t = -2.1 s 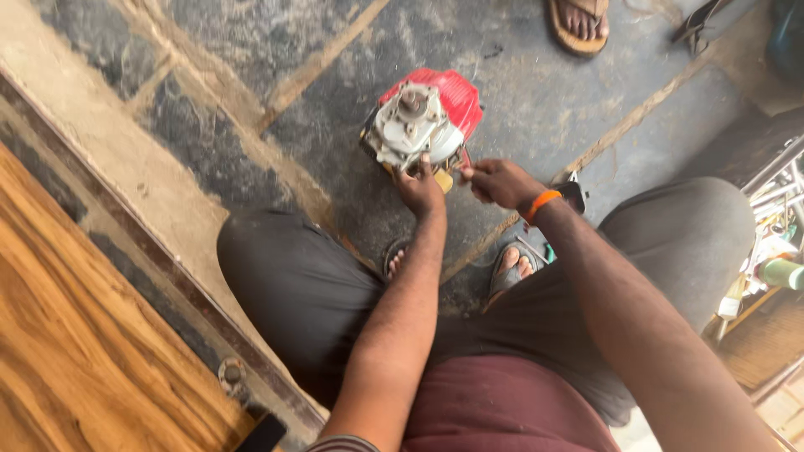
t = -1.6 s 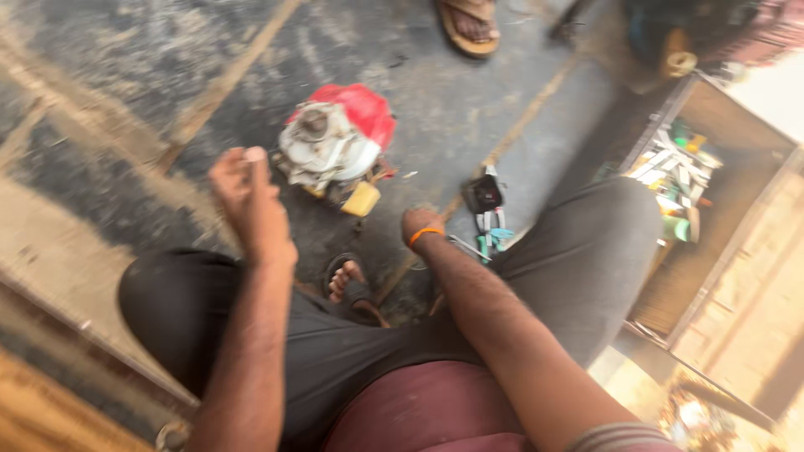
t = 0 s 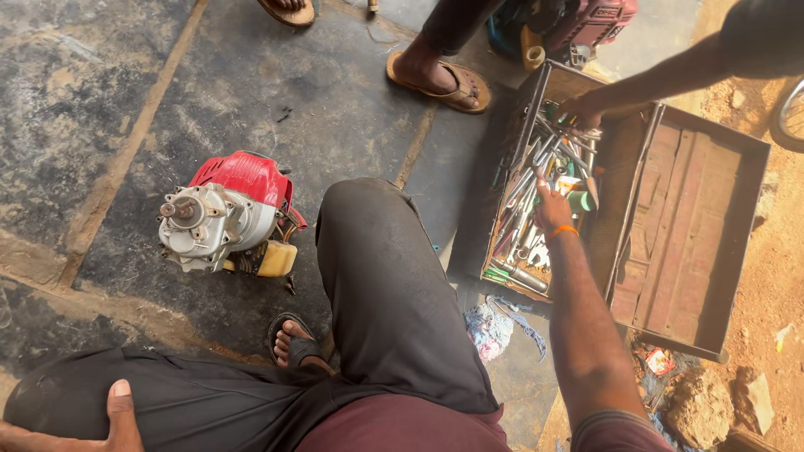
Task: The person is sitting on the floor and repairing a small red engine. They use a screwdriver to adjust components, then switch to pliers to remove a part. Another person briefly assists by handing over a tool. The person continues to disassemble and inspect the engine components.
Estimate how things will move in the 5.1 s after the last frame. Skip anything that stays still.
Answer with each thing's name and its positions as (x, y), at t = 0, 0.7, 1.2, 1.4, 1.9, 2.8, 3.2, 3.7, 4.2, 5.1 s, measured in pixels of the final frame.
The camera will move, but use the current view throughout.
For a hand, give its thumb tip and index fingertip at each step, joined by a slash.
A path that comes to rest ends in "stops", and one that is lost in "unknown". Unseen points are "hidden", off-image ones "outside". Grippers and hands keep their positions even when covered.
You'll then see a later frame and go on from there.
small red and silver engine: (231, 213) (238, 204) (242, 200) (239, 198) (238, 200) (235, 197) (235, 198) (226, 195) (218, 191) (219, 190)
pink-handled pliers: hidden (324, 219) (245, 292) (239, 288) (247, 275) (248, 277) (246, 274) (224, 271) (219, 264) (224, 269)
left hand: (114, 382)/(1, 414) (246, 213)/(166, 188) (216, 184)/(175, 181) (207, 182)/(167, 183) (202, 181)/(161, 177) (198, 187)/(160, 192) (202, 190)/(165, 191) (180, 171)/(143, 185) (167, 160)/(141, 182) (158, 167)/(122, 176)
right hand: (538, 175)/(532, 196) (348, 205)/(338, 212) (257, 275)/(247, 281) (251, 267)/(247, 285) (260, 252)/(254, 273) (257, 264)/(255, 288) (260, 262)/(255, 282) (243, 277)/(228, 261) (244, 275)/(225, 255) (234, 268)/(217, 271)

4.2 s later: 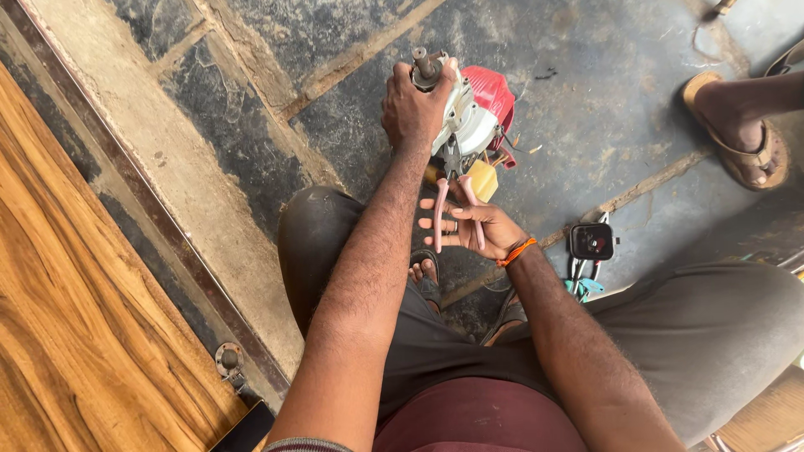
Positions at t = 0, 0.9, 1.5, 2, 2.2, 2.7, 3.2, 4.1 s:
small red and silver engine: (467, 118) (467, 117) (474, 127) (480, 141) stops
pink-handled pliers: (455, 192) (452, 202) (456, 212) (518, 217) (527, 214) stops
long silver hex key: hidden hidden hidden hidden hidden (676, 135) (462, 189) (470, 182)
left hand: (455, 68)/(413, 72) (440, 69)/(404, 59) (466, 83)/(425, 77) (486, 114)/(440, 89) (489, 126)/(447, 98) (489, 131)/(446, 98) (494, 133)/(446, 100) (493, 137)/(447, 101)
right hand: (453, 210)/(438, 179) (453, 200)/(430, 191) (448, 216)/(438, 194) (521, 216)/(541, 213) (673, 137)/(620, 130) (669, 157)/(637, 158) (465, 188)/(460, 193) (471, 176)/(464, 184)

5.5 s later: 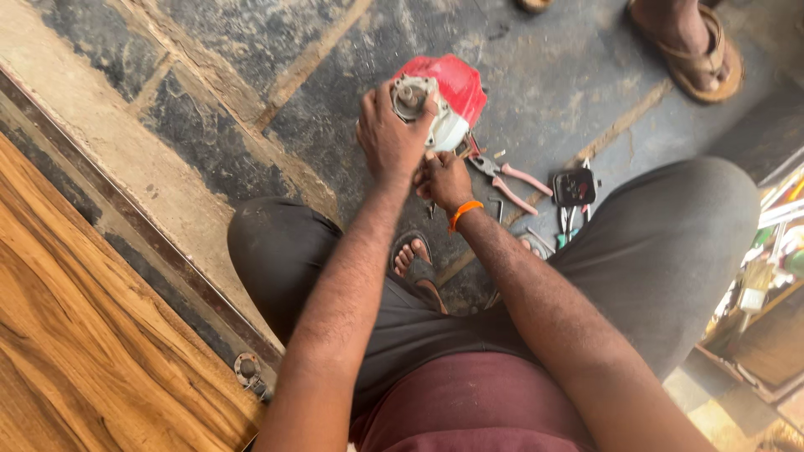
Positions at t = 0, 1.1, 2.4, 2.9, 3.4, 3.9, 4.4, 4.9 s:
small red and silver engine: (436, 107) (422, 96) (431, 115) stops
long silver hex key: (428, 152) hidden hidden (448, 134) (450, 138) (450, 135) (479, 130) (508, 126)
left hand: (436, 98)/(388, 80) (438, 115)/(399, 91) (453, 97)/(405, 61) (374, 115)/(352, 106) (391, 123)/(400, 125) (386, 122)/(401, 125) (384, 140)/(407, 139) (431, 130)/(421, 135)
right hand: (424, 144)/(415, 158) (433, 179)/(444, 182) (446, 120)/(442, 126) (451, 122)/(445, 127) (441, 123)/(440, 138) (446, 119)/(442, 136) (460, 124)/(456, 136) (522, 128)/(516, 134)

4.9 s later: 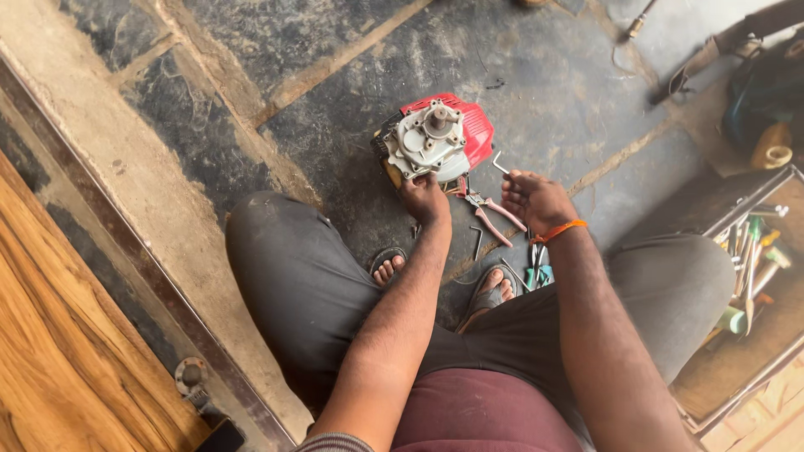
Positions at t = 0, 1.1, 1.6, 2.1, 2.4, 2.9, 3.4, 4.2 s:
long silver hex key: (500, 164) hidden (448, 186) (457, 175) (455, 177) hidden hidden hidden
left hand: (432, 156)/(421, 159) (452, 113)/(411, 111) (474, 126)/(435, 68) (471, 116)/(432, 90) (470, 117)/(433, 95) stops
right hand: (512, 168)/(506, 173) (480, 183)/(477, 192) (445, 186)/(440, 191) (456, 176)/(449, 176) (452, 177)/(448, 181) (449, 175)/(447, 181) (444, 175)/(442, 180) (443, 176)/(433, 177)

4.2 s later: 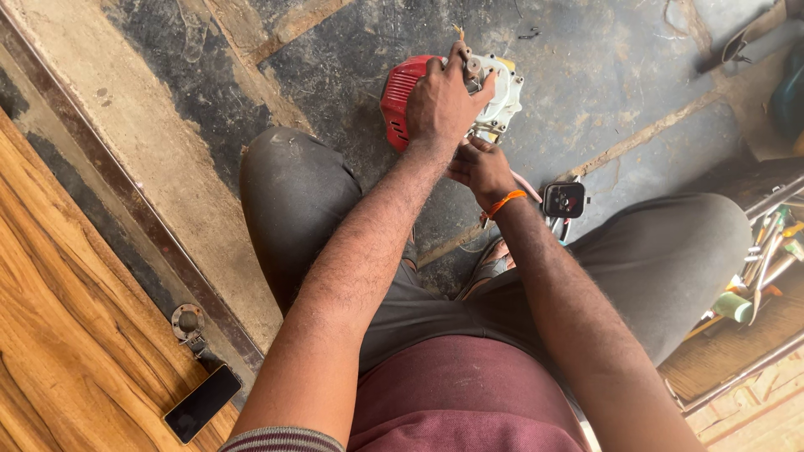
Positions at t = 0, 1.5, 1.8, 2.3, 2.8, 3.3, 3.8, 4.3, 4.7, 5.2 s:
long silver hex key: hidden hidden hidden hidden hidden (494, 130) (496, 130) (500, 134) (554, 122) (631, 81)
left hand: (494, 74)/(454, 38) (480, 67)/(460, 53) (477, 75)/(459, 60) (482, 76)/(463, 58) (503, 83)/(453, 39) (503, 81)/(459, 36) (504, 81)/(457, 33) (502, 87)/(453, 36) (493, 75)/(470, 20) (420, 121)/(412, 101)
right hand: (460, 134)/(448, 134) (454, 138)/(450, 144) (459, 156)/(454, 166) (497, 149)/(500, 145) (496, 129)/(493, 138) (496, 128)/(486, 137) (500, 124)/(491, 131) (507, 129)/(498, 133) (548, 129)/(543, 127) (627, 112)/(617, 111)

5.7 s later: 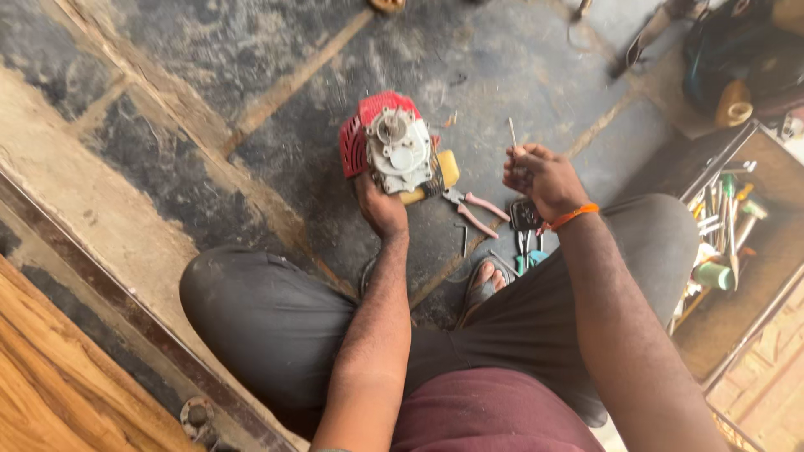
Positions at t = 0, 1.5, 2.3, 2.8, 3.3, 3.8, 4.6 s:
long silver hex key: (513, 134) (497, 146) (492, 144) (494, 144) hidden hidden hidden
right hand: (518, 156)/(512, 154) (503, 159)/(498, 163) (497, 158)/(493, 162) (496, 158)/(494, 161) (486, 193)/(489, 198) (437, 171)/(444, 156) (415, 167)/(419, 148)

